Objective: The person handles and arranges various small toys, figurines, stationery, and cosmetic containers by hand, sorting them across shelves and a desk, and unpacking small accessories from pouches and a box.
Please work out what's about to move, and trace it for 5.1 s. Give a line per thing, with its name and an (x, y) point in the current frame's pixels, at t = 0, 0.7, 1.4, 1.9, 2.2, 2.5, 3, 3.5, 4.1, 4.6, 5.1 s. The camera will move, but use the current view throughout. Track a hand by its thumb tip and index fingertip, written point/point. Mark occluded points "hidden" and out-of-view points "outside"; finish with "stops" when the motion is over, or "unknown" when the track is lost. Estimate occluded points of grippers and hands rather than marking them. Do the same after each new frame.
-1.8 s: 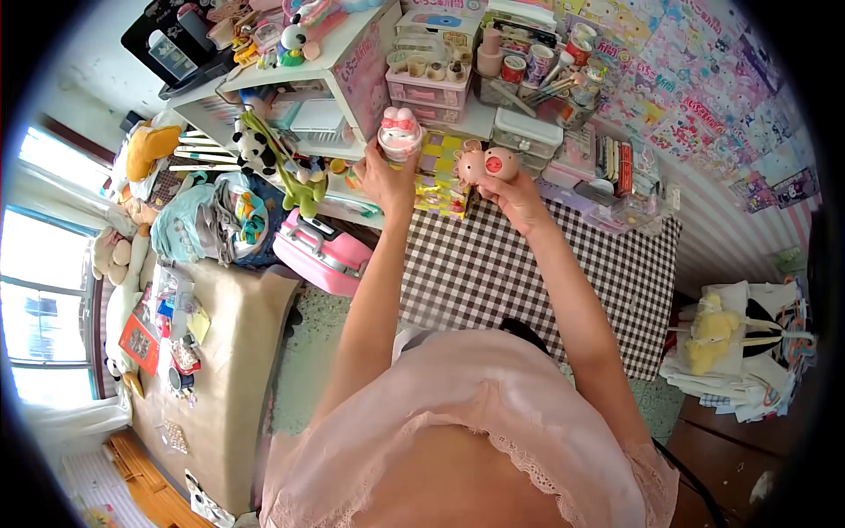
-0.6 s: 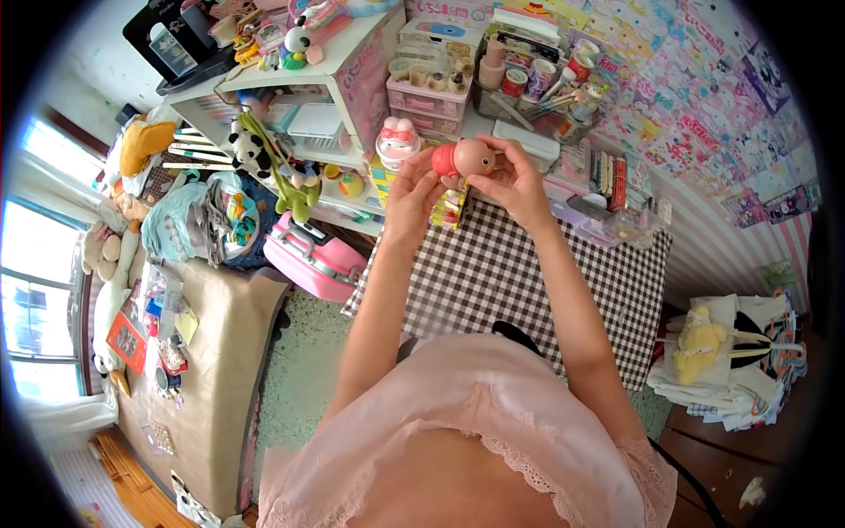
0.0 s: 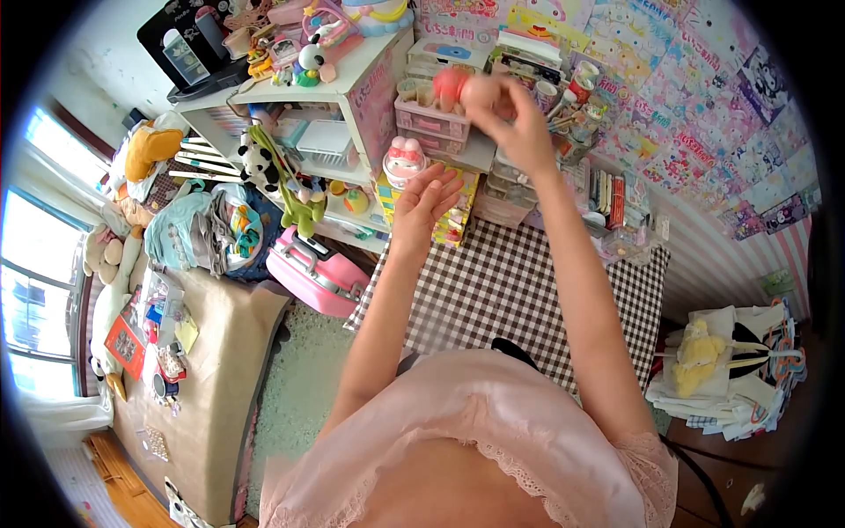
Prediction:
pink pig figurine in red: (466, 90) (444, 44) (463, 163) (445, 178) (452, 180) stops
white dog figurine with black ears: (309, 63) (309, 63) (309, 65) (308, 63) (308, 63) (289, 61) (273, 65) (277, 67) (279, 67) (279, 69) (375, 64)
tiny cream figurine with pink base: (327, 73) (327, 73) (327, 73) (327, 73) (327, 73) (327, 73) (327, 73) (327, 73) (327, 69) (344, 68) (451, 91)
clear pink triangle ruler: hidden hidden hidden hidden (334, 18) (335, 19) (337, 20) (343, 25) (339, 41) (337, 56) (337, 56)
left hand: (436, 180)/(441, 166) (408, 121)/(415, 113) (333, 69)/(294, 57) (331, 64)/(302, 60) (324, 68)/(303, 63) (297, 65)/(294, 61) (276, 69)/(284, 78) (281, 73)/(284, 77) (286, 75)/(286, 81) (284, 73)/(287, 74) (370, 69)/(389, 66)
right hand: (473, 111)/(488, 84) (446, 55)/(455, 28) (473, 181)/(472, 149) (448, 182)/(451, 148) (383, 72)/(387, 52) (332, 62)/(322, 41) (349, 27)/(348, 18) (350, 34)/(356, 21) (331, 57)/(340, 43) (355, 56)/(341, 59) (461, 91)/(449, 80)

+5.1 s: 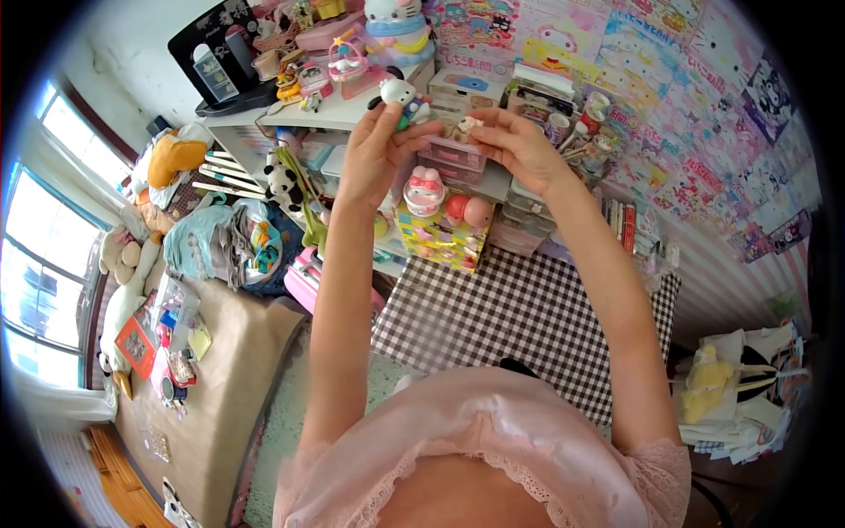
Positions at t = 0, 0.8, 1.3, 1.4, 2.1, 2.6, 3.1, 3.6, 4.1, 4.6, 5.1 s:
white dog figurine with black ears: (399, 98) (484, 71) (461, 71) (461, 72) (471, 70) (483, 51) (546, 99) (536, 110) (538, 112) (531, 182) (497, 175)
tiny cream figurine with pink base: (469, 125) (580, 173) (500, 95) (479, 98) hidden hidden hidden hidden hidden hidden hidden
left hand: (395, 103)/(412, 100) (495, 83)/(488, 63) (460, 79)/(461, 56) (458, 80)/(458, 56) (466, 68)/(472, 55) (468, 42)/(473, 27) (508, 152)/(515, 134) (527, 183)/(532, 155) (521, 174)/(526, 147) (487, 183)/(491, 171) (462, 197)/(466, 189)
right hand: (478, 126)/(468, 114) (587, 177)/(581, 167) (504, 97)/(506, 94) (480, 100)/(484, 95) (485, 78)/(488, 63) (483, 54)/(486, 37) (550, 101)/(552, 85) (538, 112)/(546, 99) (542, 115)/(548, 100) (536, 184)/(547, 167) (499, 177)/(517, 167)

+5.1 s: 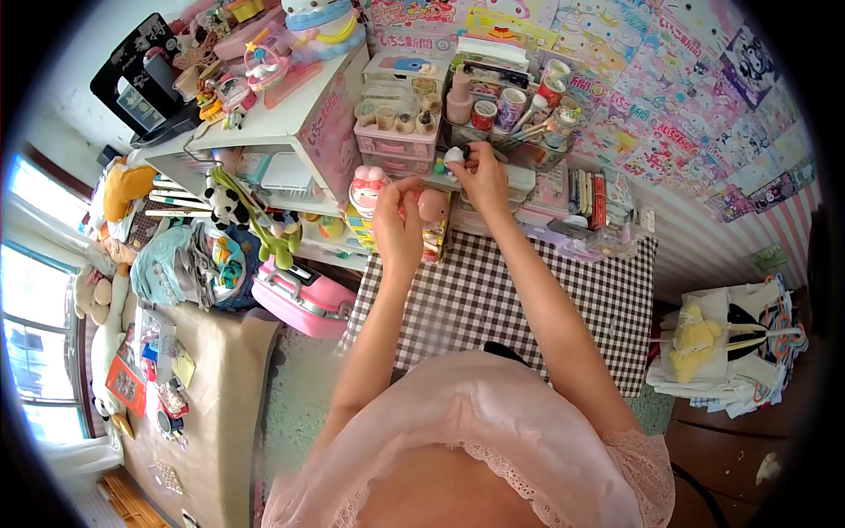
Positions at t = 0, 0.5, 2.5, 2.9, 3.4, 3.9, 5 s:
small pink and white toy jar: (236, 94) (236, 94) hidden (498, 157) (481, 164) stops
tiny white and black figurine: (234, 119) (234, 119) hidden (437, 175) (443, 201) (459, 190) (460, 188)

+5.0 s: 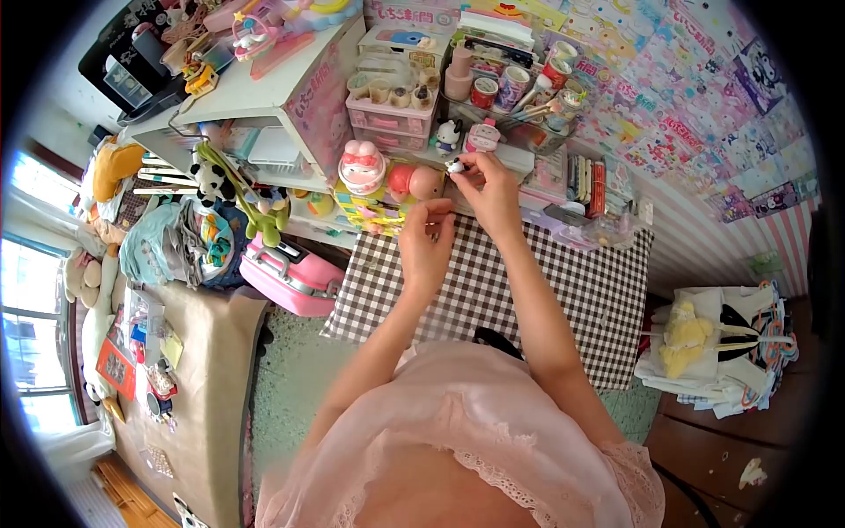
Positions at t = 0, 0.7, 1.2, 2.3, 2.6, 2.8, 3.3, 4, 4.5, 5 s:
tiny white and black figurine: (456, 166) (466, 84) (521, 62) (505, 24) (507, 25) (503, 23) (429, 23) hidden hidden hidden
orange tiger figurine on yellow base: (199, 77) (199, 77) (199, 77) (199, 77) (199, 77) (199, 77) (199, 77) (193, 78) (216, 72) (364, 12)
left hand: (450, 218)/(447, 205) (432, 212)/(431, 201) (445, 208)/(447, 200) (436, 208)/(437, 200) (437, 208)/(439, 200) (436, 208)/(437, 200) (421, 208)/(422, 200) (203, 81)/(169, 84) (239, 74)/(189, 73) (378, 35)/(335, 14)
right hand: (457, 175)/(463, 160) (467, 93)/(476, 80) (527, 70)/(536, 59) (507, 31)/(512, 17) (507, 32)/(513, 19) (504, 31)/(509, 17) (434, 21)/(431, 10) (398, 21)/(394, 5) (321, 45)/(319, 18) (367, 9)/outside

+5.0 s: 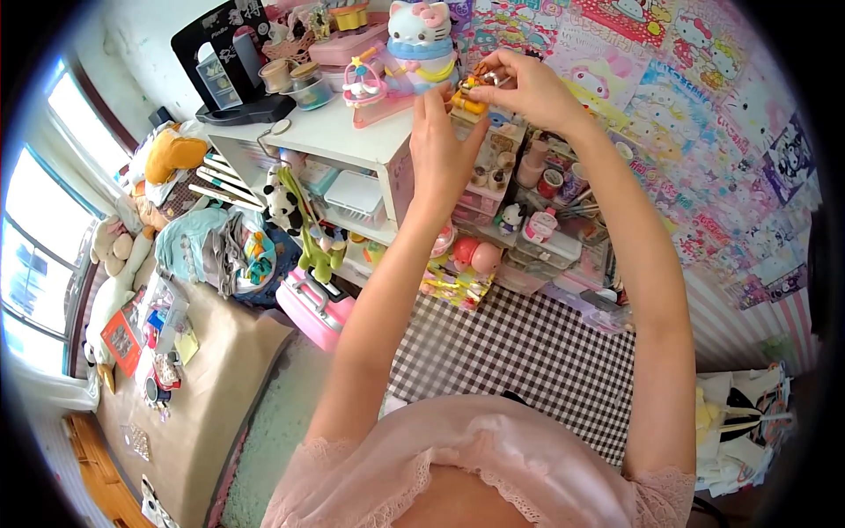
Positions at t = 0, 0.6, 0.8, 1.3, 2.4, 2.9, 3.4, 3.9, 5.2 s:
pink basket ornament with star: (363, 86) (363, 86) (363, 86) (363, 86) (363, 88) (385, 92) stops
clear box with white lid: (357, 195) (357, 195) (357, 195) (357, 195) (357, 195) (357, 195) (358, 195) (346, 204) (629, 331)
left hand: (480, 120)/(447, 90) (460, 138)/(447, 115) (463, 141)/(453, 118) (382, 101)/(327, 71) (373, 114)/(324, 82) (324, 205)/(313, 190) (350, 197)/(330, 210) (338, 208)/(325, 216) (616, 336)/(600, 326)
right hand: (475, 93)/(482, 71) (479, 94)/(486, 74) (480, 97)/(488, 76) (483, 93)/(494, 70) (483, 86)/(495, 67) (498, 171)/(501, 149) (468, 258)/(472, 235) (470, 283)/(474, 266) (651, 351)/(638, 329)

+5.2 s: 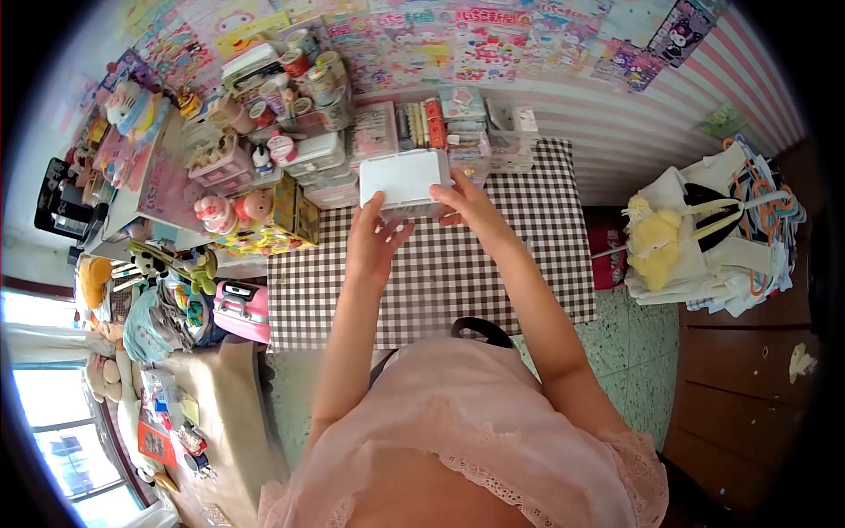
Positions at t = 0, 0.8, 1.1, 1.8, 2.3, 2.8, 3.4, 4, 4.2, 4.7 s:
clear box with white lid: (404, 182) (529, 175) (513, 169) (504, 176) stops
teal mini drawer box: (166, 223) (166, 223) (166, 223) (166, 223) (166, 223) (178, 222) (195, 219) (252, 262) (354, 225) (518, 166)
left hand: (376, 197)/(378, 196) (513, 191)/(509, 199) (489, 203)/(487, 205) (470, 198)/(472, 195) (308, 212)/(316, 200) (180, 299)/(184, 290) (172, 286)/(179, 276) (210, 298)/(218, 279) (305, 258)/(314, 238) (488, 216)/(497, 215)
right hand: (435, 187)/(434, 172) (546, 183)/(538, 185) (530, 174)/(525, 178) (542, 168)/(537, 170) (332, 223)/(326, 210) (156, 252)/(146, 231) (162, 244)/(163, 218) (225, 279)/(219, 245) (341, 247)/(334, 202) (531, 178)/(529, 145)

